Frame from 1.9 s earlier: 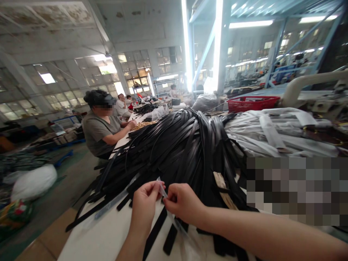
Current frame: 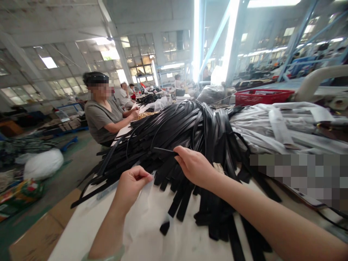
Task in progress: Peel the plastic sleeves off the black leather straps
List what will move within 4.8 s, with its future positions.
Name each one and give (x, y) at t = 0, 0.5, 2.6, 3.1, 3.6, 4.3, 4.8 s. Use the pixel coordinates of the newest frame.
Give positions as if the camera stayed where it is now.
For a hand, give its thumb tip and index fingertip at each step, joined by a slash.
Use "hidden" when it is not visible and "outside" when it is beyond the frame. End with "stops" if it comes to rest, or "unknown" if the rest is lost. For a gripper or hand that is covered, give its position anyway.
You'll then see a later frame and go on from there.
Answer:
black leather strap: (175, 152) (177, 162) hidden hidden outside hidden hidden
right hand: (178, 158)/(174, 158) (182, 167)/(176, 169) unknown

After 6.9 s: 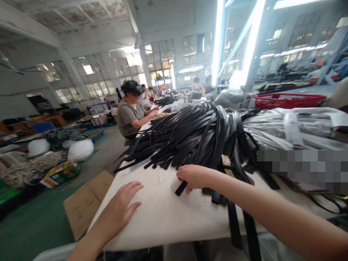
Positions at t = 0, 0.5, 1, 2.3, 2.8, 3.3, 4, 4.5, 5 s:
translucent plastic sleeve: hidden (165, 178) (166, 178) (165, 185) hidden hidden (173, 173) (162, 181) (133, 200)
black leather strap: hidden (214, 142) (212, 141) (211, 146) (199, 166) (179, 178) (183, 169) (178, 172) (175, 188)
left hand: (138, 201)/(142, 187) (176, 160)/(173, 166) (176, 164)/(170, 169) (171, 166)/(172, 172) unknown
right hand: (188, 193)/(182, 183) (187, 149)/(187, 149) (184, 157)/(185, 162) (185, 162)/(187, 164) (175, 196)/(179, 192) (182, 177)/(183, 181) (185, 167)/(189, 171) (185, 167)/(189, 170) (179, 192)/(180, 192)

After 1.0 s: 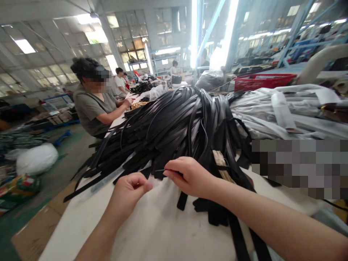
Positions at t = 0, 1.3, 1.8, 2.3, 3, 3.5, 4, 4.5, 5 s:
translucent plastic sleeve: (139, 214) (140, 221) hidden hidden (148, 209) (132, 221) outside outside outside
black leather strap: (204, 141) (201, 145) (187, 176) (159, 218) (165, 197) (158, 200) (155, 235) (144, 225) (131, 211)
right hand: (165, 174)/(168, 180) (168, 173)/(171, 176) (156, 242)/(163, 227) (164, 218)/(166, 219) (167, 192)/(175, 197) (168, 193)/(175, 197) (160, 254)/(163, 244) (169, 227)/(170, 223) (171, 189)/(176, 186)

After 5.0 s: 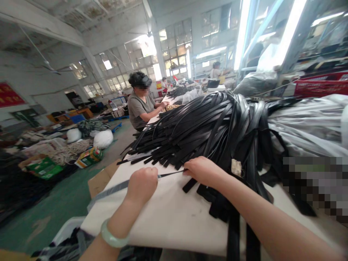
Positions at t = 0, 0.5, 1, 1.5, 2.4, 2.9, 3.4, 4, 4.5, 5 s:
translucent plastic sleeve: (120, 187) (119, 185) (95, 178) hidden hidden hidden hidden hidden hidden hidden
black leather strap: (152, 178) (134, 179) (99, 175) hidden hidden hidden hidden hidden hidden hidden
translucent plastic sleeve: (137, 156) (137, 156) (137, 156) (137, 155) (138, 155) (145, 168) (157, 191) (182, 178) (169, 178) (171, 188)
black leather strap: hidden hidden hidden hidden hidden hidden hidden hidden (208, 146) (197, 138)
left hand: (153, 176)/(155, 179) (153, 173)/(156, 175) (107, 172)/(104, 182) unknown
right hand: (182, 174)/(187, 174) (182, 172)/(188, 173) (176, 175)/(175, 173) (176, 179)/(177, 178) (186, 170)/(185, 170) (186, 170)/(186, 171) (168, 197)/(161, 173) (172, 172)/(170, 180) (198, 152)/(209, 155) (184, 147)/(187, 152)

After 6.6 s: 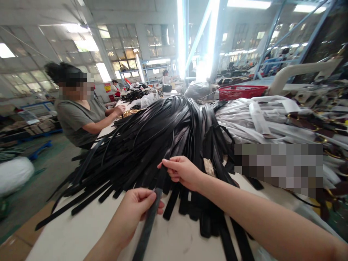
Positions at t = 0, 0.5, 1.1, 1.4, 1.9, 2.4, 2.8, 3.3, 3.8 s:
translucent plastic sleeve: (148, 226) (145, 222) (142, 224) (145, 212) (137, 243) (127, 249) (131, 249) (134, 247) (131, 244)
black leather strap: (163, 170) (155, 184) (161, 179) (161, 171) (172, 162) (167, 164) (162, 176) (161, 178) (153, 181)
left hand: (162, 193)/(161, 201) (147, 182)/(154, 195) (153, 186)/(151, 211) (151, 186)/(148, 210) (157, 193)/(151, 218) (146, 183)/(142, 208) (146, 181)/(152, 209) (140, 179)/(154, 209) (138, 178)/(150, 205)
right hand: (162, 162)/(159, 170) (151, 177)/(156, 189) (153, 176)/(158, 182) (161, 163)/(167, 170) (170, 155)/(169, 152) (179, 138)/(177, 150) (162, 162)/(166, 169) (162, 158)/(162, 166) (155, 174)/(169, 184)

